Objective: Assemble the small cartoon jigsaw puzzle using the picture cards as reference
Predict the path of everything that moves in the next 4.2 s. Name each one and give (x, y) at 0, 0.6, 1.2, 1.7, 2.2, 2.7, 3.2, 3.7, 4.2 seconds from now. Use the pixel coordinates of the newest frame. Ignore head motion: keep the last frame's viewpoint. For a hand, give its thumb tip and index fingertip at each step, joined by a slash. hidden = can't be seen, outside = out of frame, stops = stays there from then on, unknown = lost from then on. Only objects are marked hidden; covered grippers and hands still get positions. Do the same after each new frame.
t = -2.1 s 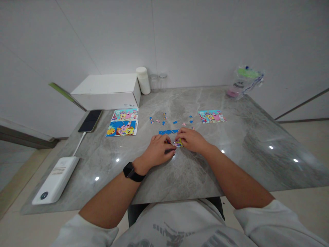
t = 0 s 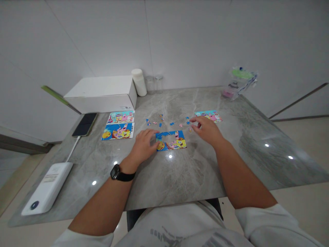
pink and multicolored puzzle piece: (189, 128) (190, 128) (190, 131) (182, 131) (178, 131) (168, 138) (166, 140) (165, 140) (167, 144)
left hand: (159, 142)/(160, 134) (157, 138)/(159, 133) (157, 139)/(159, 133) (160, 143)/(163, 139) (163, 144)/(165, 140) (164, 141)/(165, 140) (163, 138)/(164, 139) (165, 140)/(166, 141) (166, 147)/(164, 139)
right hand: (193, 126)/(189, 122) (192, 130)/(189, 128) (191, 133)/(190, 132) (183, 132)/(181, 131) (178, 134)/(178, 132) (168, 140)/(169, 139) (166, 142)/(168, 142) (167, 142)/(167, 143) (171, 142)/(170, 142)

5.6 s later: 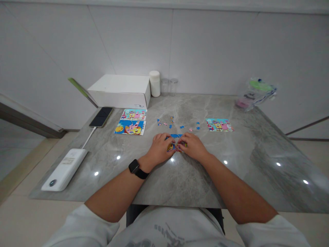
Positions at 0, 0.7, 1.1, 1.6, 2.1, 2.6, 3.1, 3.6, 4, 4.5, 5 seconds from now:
pink puzzle piece: (191, 129) (191, 129) (191, 129) (191, 129) (191, 129) (191, 129) (193, 130) (195, 135) (192, 131) (187, 135) (185, 135)
left hand: (175, 150)/(175, 144) (176, 150)/(178, 149) (170, 145)/(173, 143) (168, 150)/(170, 139) (169, 150)/(170, 141) (169, 143)/(171, 137) (169, 139)/(171, 135) (178, 132)/(182, 127) (181, 138)/(183, 134) stops
right hand: (179, 145)/(178, 145) (181, 147)/(180, 146) (188, 141)/(185, 140) (191, 148)/(187, 144) (191, 149)/(187, 145) (196, 132)/(193, 130) (192, 132)/(191, 132) (195, 136)/(196, 136) (191, 133)/(192, 131) (186, 136)/(186, 134) (188, 136)/(185, 135)

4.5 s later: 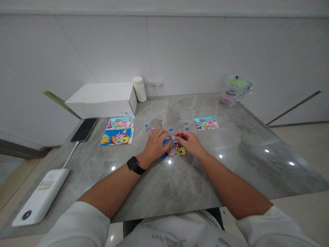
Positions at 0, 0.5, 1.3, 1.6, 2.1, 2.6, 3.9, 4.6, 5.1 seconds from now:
pink puzzle piece: (174, 138) (172, 138) (173, 145) stops
left hand: (172, 141)/(171, 138) (171, 140)/(171, 137) (172, 146)/(173, 144) (172, 147)/(173, 145) (170, 146)/(174, 144) (169, 149)/(175, 150) (170, 150)/(176, 151) (166, 142)/(172, 142) (142, 124)/(144, 120)
right hand: (174, 138)/(174, 137) (176, 139)/(174, 137) (182, 136)/(178, 135) (182, 136)/(178, 135) (182, 135)/(179, 135) (179, 147)/(177, 144) (179, 147)/(177, 144) (183, 137)/(180, 136) (177, 126)/(175, 126)

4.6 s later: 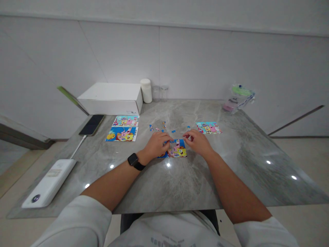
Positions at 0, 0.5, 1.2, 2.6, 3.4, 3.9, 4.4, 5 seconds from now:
pink and blue puzzle piece: hidden (157, 129) (157, 129) (157, 128) (169, 127) (170, 131) stops
left hand: (169, 143)/(174, 142) (147, 124)/(149, 120) (147, 128)/(150, 125) (157, 129)/(157, 127) (168, 128)/(167, 128) (169, 131)/(169, 129) (168, 130)/(168, 131) (167, 130)/(167, 132)
right hand: (185, 139)/(183, 138) (180, 128)/(178, 128) (180, 128)/(177, 127) (179, 129)/(175, 129) (177, 129)/(174, 128) (171, 133)/(172, 134) stops

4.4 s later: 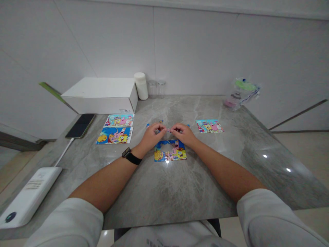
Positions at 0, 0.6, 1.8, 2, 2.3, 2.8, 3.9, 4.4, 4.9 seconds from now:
pink and blue puzzle piece: (169, 130) (168, 131) (170, 146) (170, 146) (171, 147) (172, 147) stops
left hand: (166, 130)/(165, 131) (165, 130)/(164, 132) (164, 135)/(166, 135) (164, 135)/(166, 134) (164, 135)/(166, 133) (165, 135)/(166, 133) (137, 113)/(137, 109) (142, 118)/(145, 114) (146, 126)/(148, 123)
right hand: (170, 130)/(172, 133) (170, 133)/(170, 134) (173, 148)/(171, 150) (173, 148)/(170, 149) (172, 148)/(171, 149) (173, 145)/(172, 146) (179, 126)/(176, 125) stops

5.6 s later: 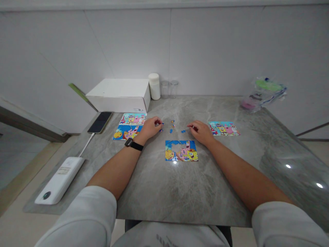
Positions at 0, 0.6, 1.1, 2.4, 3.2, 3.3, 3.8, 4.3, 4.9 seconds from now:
blue patterned puzzle piece: (162, 124) (183, 132) (185, 133) (186, 144) (186, 143) (186, 143) stops
left hand: (162, 126)/(161, 125) (182, 135)/(179, 133) (187, 137)/(184, 127) (186, 167)/(187, 161) (185, 167)/(187, 162) (185, 166)/(187, 162) (185, 164)/(187, 160) (173, 138)/(174, 135) (157, 131)/(157, 127)
right hand: (191, 128)/(187, 128) (184, 133)/(183, 133) (185, 136)/(185, 136) (187, 145)/(186, 145) (187, 141)/(187, 142) (187, 142)/(187, 142) (187, 142)/(186, 142) (190, 133)/(189, 134) (193, 126)/(193, 117)

